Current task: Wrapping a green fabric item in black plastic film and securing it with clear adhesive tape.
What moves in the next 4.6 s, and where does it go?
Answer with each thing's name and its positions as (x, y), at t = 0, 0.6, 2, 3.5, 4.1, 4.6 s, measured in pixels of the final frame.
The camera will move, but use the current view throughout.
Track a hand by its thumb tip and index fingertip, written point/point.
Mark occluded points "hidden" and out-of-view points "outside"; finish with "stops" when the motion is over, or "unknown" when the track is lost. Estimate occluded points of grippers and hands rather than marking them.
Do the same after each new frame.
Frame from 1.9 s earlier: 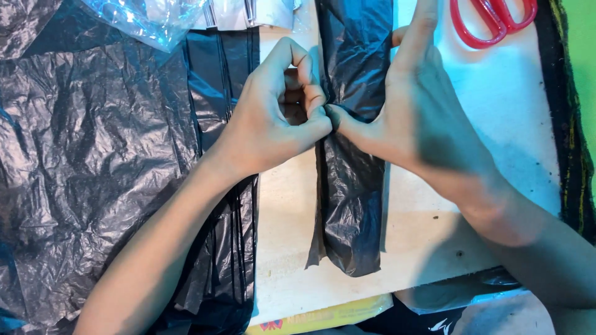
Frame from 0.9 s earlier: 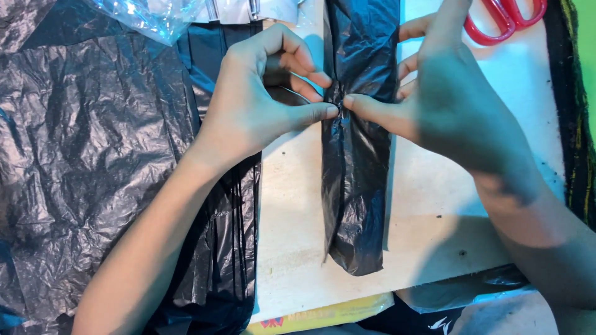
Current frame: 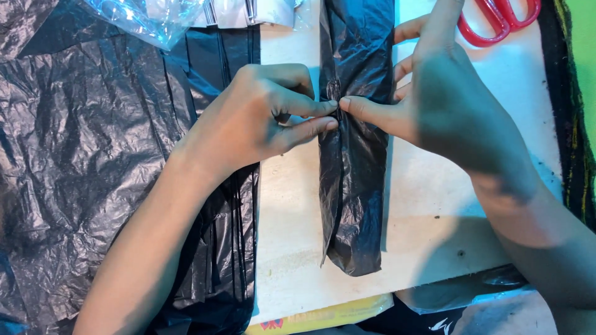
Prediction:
black plastic-wrapped parcel: (356, 121) (357, 119) (343, 101) (349, 83) (352, 87) (355, 85)
left hand: (332, 126)/(334, 110) (331, 131)/(341, 120) (336, 103)/(328, 83) (307, 48)/outside (318, 67)/(314, 44) (329, 70)/(310, 44)
right hand: (348, 107)/(402, 18) (365, 88)/(402, 31) (348, 91)/outside (371, 83)/(387, 43) (373, 67)/outside (337, 98)/(373, 15)

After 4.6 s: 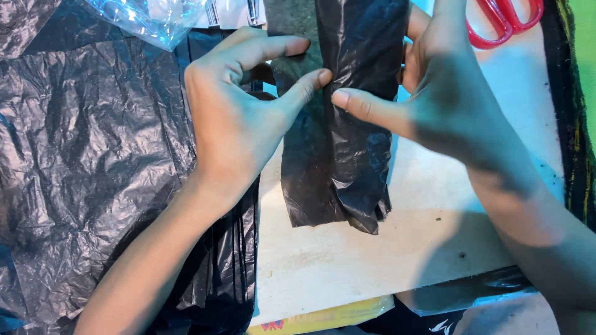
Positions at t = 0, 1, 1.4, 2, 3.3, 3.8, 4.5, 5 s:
black plastic-wrapped parcel: (354, 86) (363, 103) (364, 105) (364, 102) (362, 102) (363, 103) (368, 103) (369, 102)
left hand: (327, 70)/(308, 44) (338, 107)/(320, 75) (353, 118)/(344, 94) (345, 123)/(352, 96) (365, 117)/(329, 27) (360, 119)/(344, 66) (366, 119)/(334, 86) (362, 121)/(354, 104)
right hand: (336, 98)/(372, 15) (365, 69)/(394, 20) (360, 118)/(384, 25) (368, 179)/(383, 19) (345, 90)/(371, 34) (352, 94)/(378, 43) (360, 99)/(397, 36) (377, 74)/(400, 23)

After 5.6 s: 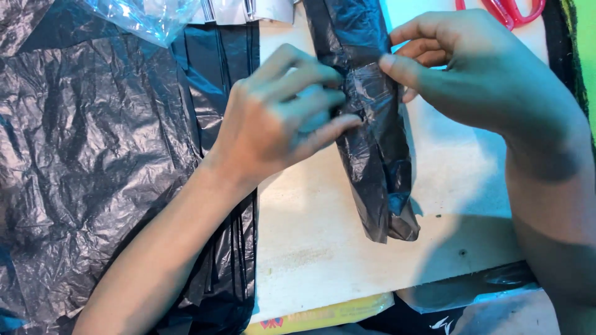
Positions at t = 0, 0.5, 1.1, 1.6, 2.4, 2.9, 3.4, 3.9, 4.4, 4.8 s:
black plastic-wrapped parcel: (367, 97) (336, 91) (325, 79) (312, 93) (356, 100) (350, 148) (334, 132) (336, 143) (336, 158) (338, 146)
left hand: (359, 117)/(333, 102) (324, 65)/(322, 52) (292, 49)/(275, 51) (298, 46)/(286, 14) (337, 116)/(356, 61) (323, 74)/(323, 88) (299, 47)/(310, 39) (309, 60)/(320, 38) (320, 69)/outside (312, 62)/(327, 34)
right hand: (383, 71)/(385, 43) (349, 80)/(354, 23) (394, 187)/(381, 121) (449, 74)/(444, 33) (524, 58)/(509, 56) (372, 40)/outside (342, 69)/(328, 57) (348, 62)/(359, 58) (384, 20)/(379, 6) (363, 34)/outside

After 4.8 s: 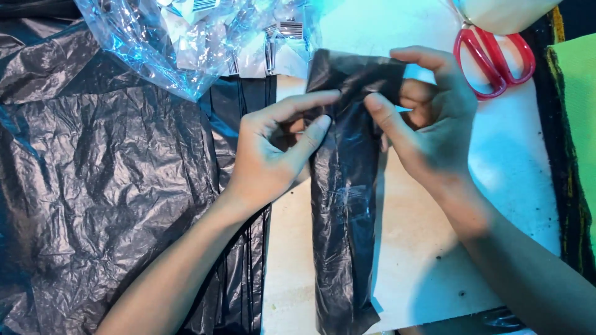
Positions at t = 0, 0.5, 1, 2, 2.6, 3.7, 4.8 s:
black plastic-wrapped parcel: (346, 194) (337, 185) (338, 190) (341, 192) (340, 191) (342, 192) (346, 189)
left hand: (324, 121)/(338, 97) (324, 119)/(329, 105) (321, 116)/(327, 87) (345, 160)/(350, 103) (315, 144)/(338, 101) (330, 149)/(354, 105) (325, 143)/(335, 119)
right hand: (369, 97)/(393, 60) (352, 119)/(366, 102) (354, 117)/(370, 98) (393, 94)/(361, 89) (381, 107)/(357, 78) (366, 103)/(388, 60) (378, 93)/(392, 79)

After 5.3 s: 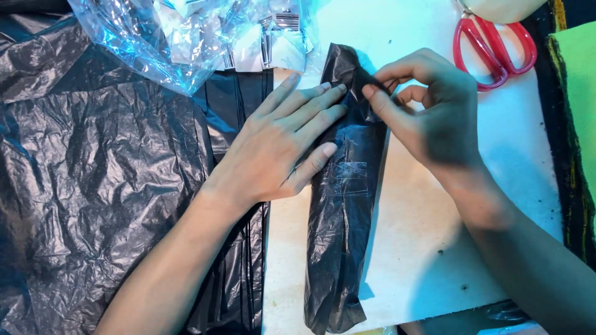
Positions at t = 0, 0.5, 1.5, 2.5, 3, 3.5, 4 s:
black plastic-wrapped parcel: (345, 184) (345, 183) (342, 189) (348, 197) (347, 205) (358, 219) (349, 194)
left hand: (337, 149)/(346, 109) (340, 149)/(346, 107) (280, 120)/(306, 64) (289, 107)/(291, 103) (332, 132)/(309, 98) (357, 159)/(336, 107) (325, 112)/(291, 106)
right hand: (366, 88)/(373, 76) (367, 88)/(384, 69) (372, 81)/(381, 74) (374, 86)/(388, 90) (372, 119)/(393, 72) (360, 106)/(385, 111) (383, 75)/(394, 54)

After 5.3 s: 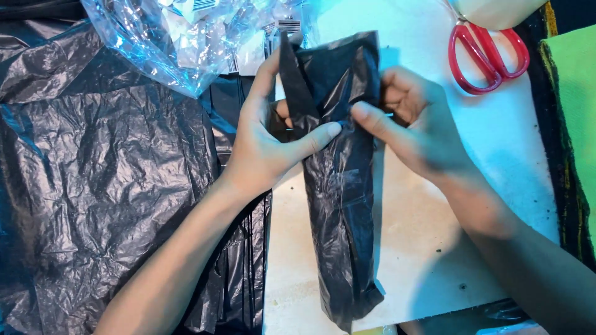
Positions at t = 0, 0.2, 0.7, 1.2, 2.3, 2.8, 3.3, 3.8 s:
black plastic-wrapped parcel: (340, 182) (337, 188) (332, 195) (333, 201) (292, 102) (285, 97) (331, 177) (347, 196)
left hand: (333, 126)/(297, 39) (326, 113)/(292, 36) (312, 103)/(316, 124) (289, 89)/(261, 141) (241, 70)/(183, 41) (222, 69)/(172, 49) (320, 113)/(322, 92) (340, 130)/(334, 113)
right hand: (357, 114)/(357, 96) (354, 123)/(352, 119) (350, 122)/(354, 116) (359, 112)/(373, 135) (341, 214)/(330, 162) (347, 182)/(349, 166) (427, 164)/(407, 159) (369, 82)/(389, 123)

